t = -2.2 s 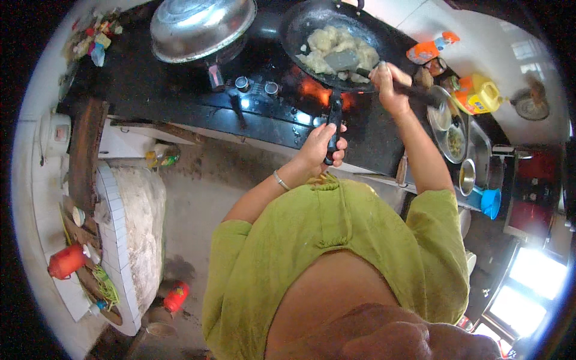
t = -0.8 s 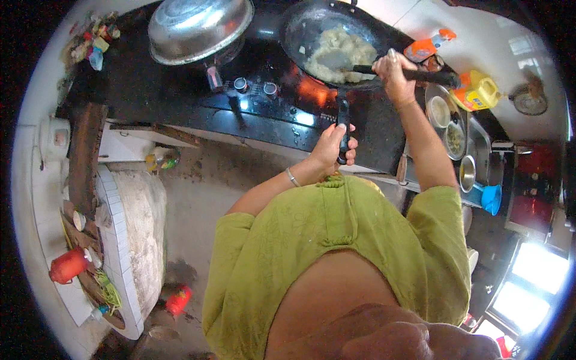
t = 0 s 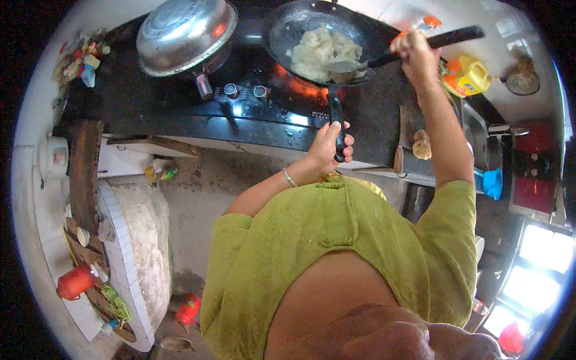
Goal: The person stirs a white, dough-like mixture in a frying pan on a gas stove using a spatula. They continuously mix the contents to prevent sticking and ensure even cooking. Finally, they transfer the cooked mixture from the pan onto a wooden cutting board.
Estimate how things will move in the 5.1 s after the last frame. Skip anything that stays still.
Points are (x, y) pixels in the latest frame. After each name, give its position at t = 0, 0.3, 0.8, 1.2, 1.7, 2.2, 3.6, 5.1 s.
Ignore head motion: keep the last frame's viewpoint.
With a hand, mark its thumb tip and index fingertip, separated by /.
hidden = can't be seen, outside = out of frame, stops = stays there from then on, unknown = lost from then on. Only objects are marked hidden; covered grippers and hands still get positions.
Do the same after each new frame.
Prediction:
metal spatula with black handle: (396, 56) (375, 62) (400, 31) (399, 65) (372, 54) (386, 19) (387, 32) (381, 51)
right hand: (410, 25)/(410, 42) (383, 42)/(381, 57) (406, 9)/(407, 27) (416, 42)/(415, 54) (385, 30)/(385, 47) outside/(391, 17) (396, 11)/(398, 29) (376, 35)/(379, 51)

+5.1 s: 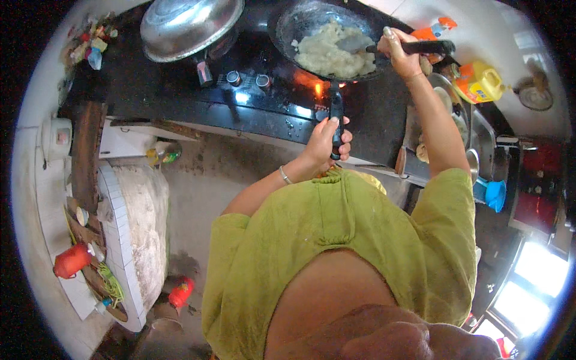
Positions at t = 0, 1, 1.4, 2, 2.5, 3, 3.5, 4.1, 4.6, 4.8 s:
metal spatula with black handle: (389, 46) (397, 8) (408, 44) (405, 37) (394, 47) (357, 35) (368, 15) (381, 59) (372, 45) (387, 46)
right hand: (385, 29)/(387, 46) outside (415, 14)/(421, 34) (440, 26)/(438, 36) (398, 29)/(394, 41) (347, 50)/(354, 45) outside/(367, 9) (381, 42)/(379, 55) (375, 30)/(377, 44) (383, 31)/(384, 45)

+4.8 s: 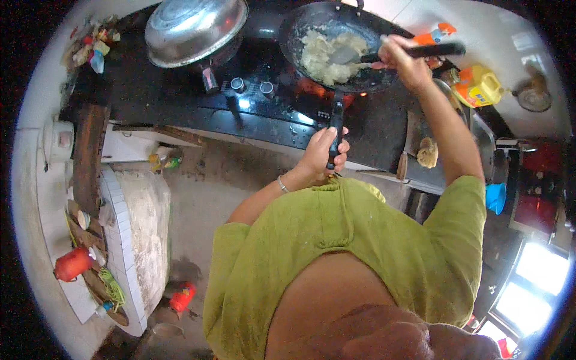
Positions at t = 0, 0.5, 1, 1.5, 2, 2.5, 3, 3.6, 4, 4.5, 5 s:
black wok with long handle: (338, 47) (330, 41) stops
metal spatula with black handle: (389, 55) (398, 60) (396, 54) (389, 56) (414, 53) (400, 36) (418, 60) (363, 59) (408, 62) (377, 49) (363, 67)
left hand: (335, 128)/(344, 133) (327, 120)/(335, 125) (331, 124)/(341, 127) (331, 123)/(340, 128) (332, 124)/(342, 127) (333, 125)/(342, 128) (330, 125)/(340, 129) (330, 124)/(340, 128) (330, 123)/(340, 128) stops
right hand: (385, 40)/(386, 53) (399, 43)/(402, 57) (394, 35)/(398, 49) (396, 38)/(396, 48) (411, 24)/(420, 40) (422, 23)/(422, 29) (431, 31)/(434, 47) (361, 78)/(371, 74) (421, 80)/(433, 85) (371, 34)/(369, 45) (382, 113)/(385, 104)

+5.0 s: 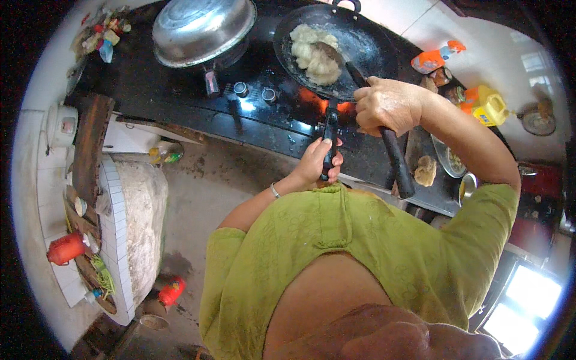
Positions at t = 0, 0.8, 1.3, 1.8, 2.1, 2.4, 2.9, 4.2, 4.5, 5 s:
black wok with long handle: (335, 53) (333, 55) (333, 57) (334, 57) (333, 56) (336, 58) (333, 57) (334, 57) (309, 60) (330, 67)
metal spatula with black handle: (363, 85) (396, 64) (390, 68) (372, 56) (414, 47) (392, 88) (386, 72) (410, 66) (385, 64) (351, 115)
left hand: (329, 140)/(341, 144) (327, 137)/(336, 143) (328, 138)/(337, 143) (330, 138)/(338, 144) (327, 137)/(335, 141) (329, 139)/(336, 144) (329, 138)/(337, 144) (326, 136)/(334, 141) (331, 136)/(339, 139) (347, 139)/(354, 143)
right hand: (378, 133)/(382, 124) (389, 49)/(394, 66) (389, 50)/(390, 63) (374, 39)/(374, 51) (420, 26)/(424, 41) (392, 75)/(391, 87) (383, 53)/(382, 66) (397, 50)/(396, 64) (388, 46)/(377, 54) (362, 135)/(351, 129)

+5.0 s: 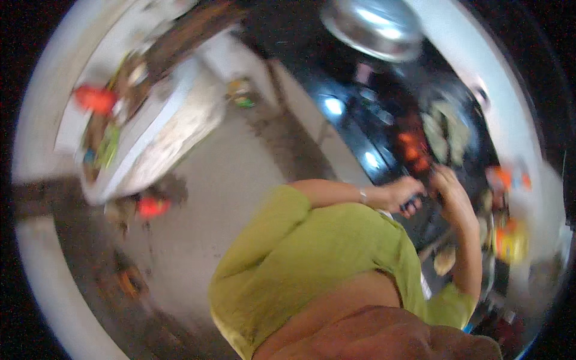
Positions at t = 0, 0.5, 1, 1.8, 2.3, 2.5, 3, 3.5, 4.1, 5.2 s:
metal spatula with black handle: (443, 173) (431, 175) (433, 179) (460, 203) (468, 195) (469, 202) (452, 156) (435, 144) (406, 125) (367, 78)
left hand: (423, 188)/(424, 194) (409, 175)/(412, 186) (407, 173)/(412, 183) (408, 174)/(412, 184) (409, 176)/(413, 185) (409, 177)/(413, 185) (404, 162)/(410, 163) (425, 181)/(428, 171) (388, 159)/(388, 156) (328, 106)/(332, 106)
right hand: (440, 192)/(437, 182) (418, 204)/(426, 188) (420, 206)/(429, 187) (455, 241)/(461, 213) (484, 222)/(478, 214) (471, 230)/(462, 230) (421, 211)/(424, 211) (395, 209)/(398, 202) (376, 181)/(375, 178) (375, 120)/(377, 112)

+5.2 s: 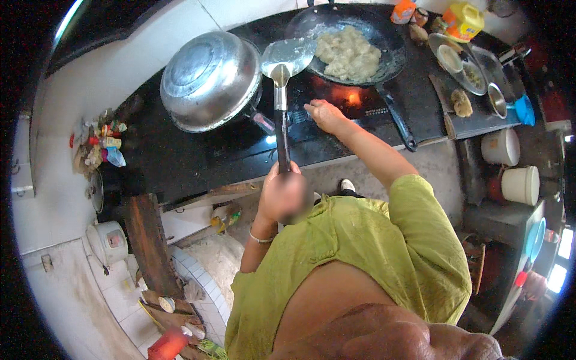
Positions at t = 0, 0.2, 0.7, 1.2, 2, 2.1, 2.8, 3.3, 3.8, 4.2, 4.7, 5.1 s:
black wok with long handle: (347, 45) (347, 45) (347, 45) (351, 42) (371, 63) (370, 70) (163, 204) (113, 218) (122, 227) (120, 230) (115, 219) (113, 214)
metal spatula with black handle: (282, 121) (289, 117) (359, 93) (384, 92) (412, 135) (409, 160) (216, 260) (135, 223) (127, 241) (129, 251) (136, 255) (133, 251)
left hand: (295, 175)/(296, 170) (304, 168)/(303, 163) (361, 129)/(358, 127) (386, 110)/(379, 117) (422, 164)/(419, 166) (421, 185)/(417, 187) (237, 273)/(245, 275) (147, 228)/(152, 224) (134, 250)/(134, 234) (132, 260)/(128, 239) (134, 264)/(129, 242) (137, 267)/(136, 247)
right hand: (316, 115)/(309, 108) (310, 114)/(311, 107) (407, 113)/(382, 121) (391, 114)/(398, 121) (423, 165)/(413, 177) (422, 185)/(411, 193) (246, 271)/(252, 276) (148, 243)/(148, 237) (143, 253)/(143, 246) (139, 253)/(134, 248) (143, 252)/(134, 244) (145, 262)/(134, 255)

